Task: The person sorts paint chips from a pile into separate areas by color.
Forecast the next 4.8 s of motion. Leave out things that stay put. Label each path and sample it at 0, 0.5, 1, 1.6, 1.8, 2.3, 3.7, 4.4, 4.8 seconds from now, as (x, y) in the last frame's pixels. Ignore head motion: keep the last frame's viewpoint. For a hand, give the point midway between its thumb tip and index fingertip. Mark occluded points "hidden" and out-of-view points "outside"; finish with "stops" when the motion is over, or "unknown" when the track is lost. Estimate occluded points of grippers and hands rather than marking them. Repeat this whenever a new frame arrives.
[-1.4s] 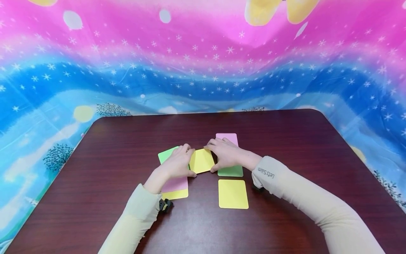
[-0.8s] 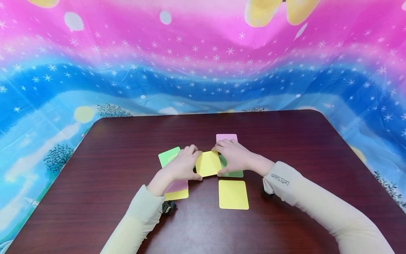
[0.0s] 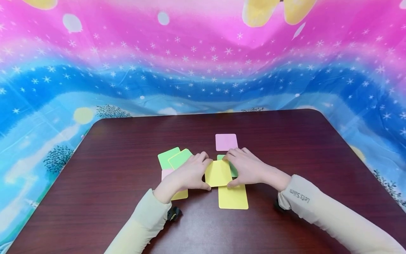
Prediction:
yellow paint chip: (218, 173) (224, 180) (230, 187) (232, 191) (233, 192) stops
left hand: (213, 176) (219, 182) (224, 189) (227, 195) (227, 196) (227, 198) (222, 191) (205, 175) (193, 169)
right hand: (228, 174) (234, 181) (239, 188) (243, 194) (243, 194) (243, 195) (238, 186) (219, 171) (211, 167)

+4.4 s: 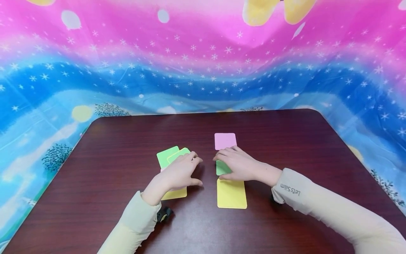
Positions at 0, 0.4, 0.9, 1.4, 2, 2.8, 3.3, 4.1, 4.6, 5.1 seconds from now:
green paint chip: (180, 156) (180, 156) (180, 156) (185, 160) (186, 160) (188, 162) (195, 161) (207, 158) (215, 158) (222, 159)
left hand: (204, 174) (193, 168) (184, 164) (183, 164) (184, 164) (187, 164) (194, 163) (204, 160) (211, 159) (215, 162)
right hand: (218, 170) (211, 166) (204, 161) (198, 158) (193, 160) (194, 160) (202, 160) (216, 160) (224, 160) (231, 161)

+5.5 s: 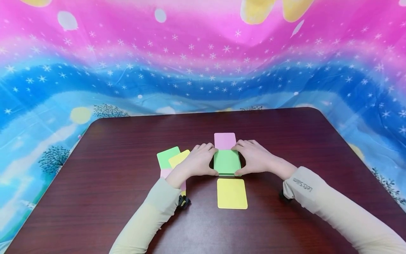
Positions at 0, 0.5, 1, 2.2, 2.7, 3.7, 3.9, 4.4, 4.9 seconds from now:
left hand: (220, 163) (223, 166) (223, 167) (210, 164) (195, 162) (181, 166) stops
right hand: (235, 163) (238, 165) (237, 165) (228, 160) (214, 158) (195, 163) (194, 163) stops

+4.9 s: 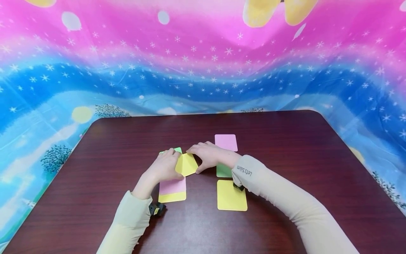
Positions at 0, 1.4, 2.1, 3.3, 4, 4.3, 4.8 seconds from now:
yellow paint chip: (187, 164) (204, 163) (217, 168) (231, 184) (232, 189) (233, 192) (232, 194)
left hand: (183, 168) (199, 166) (209, 171) (221, 185) (223, 190) (223, 194) (223, 196)
right hand: (193, 163) (213, 164) (226, 169) (241, 186) (243, 191) (243, 195) (243, 195)

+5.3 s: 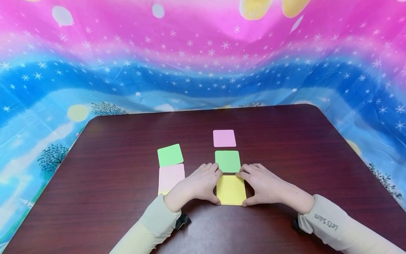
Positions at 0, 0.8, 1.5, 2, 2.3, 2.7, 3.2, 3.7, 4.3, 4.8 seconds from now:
pink paint chip: (171, 176) (171, 176) (171, 176) (174, 175) (173, 176) (173, 177) (175, 175) (176, 176) stops
left hand: (222, 192) (210, 180) (184, 175) (172, 179) stops
right hand: (242, 191) (230, 181) (204, 178) (192, 176) (187, 178) stops

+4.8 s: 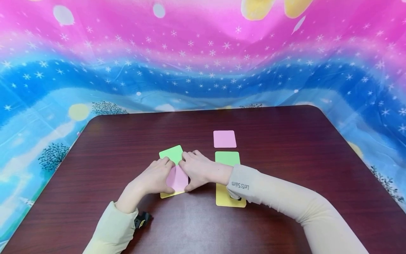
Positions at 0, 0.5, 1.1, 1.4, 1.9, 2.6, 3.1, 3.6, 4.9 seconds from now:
pink paint chip: (178, 179) (180, 178) (193, 168) (200, 163) (210, 156) (218, 147) (223, 140) stops
left hand: (175, 181) (179, 180) (191, 170) (197, 164) (207, 156) (215, 148) (219, 140) (222, 139) (216, 139)
right hand: (186, 180) (188, 180) (201, 169) (207, 163) (217, 157) (225, 149) (230, 141) (232, 138) (228, 139)

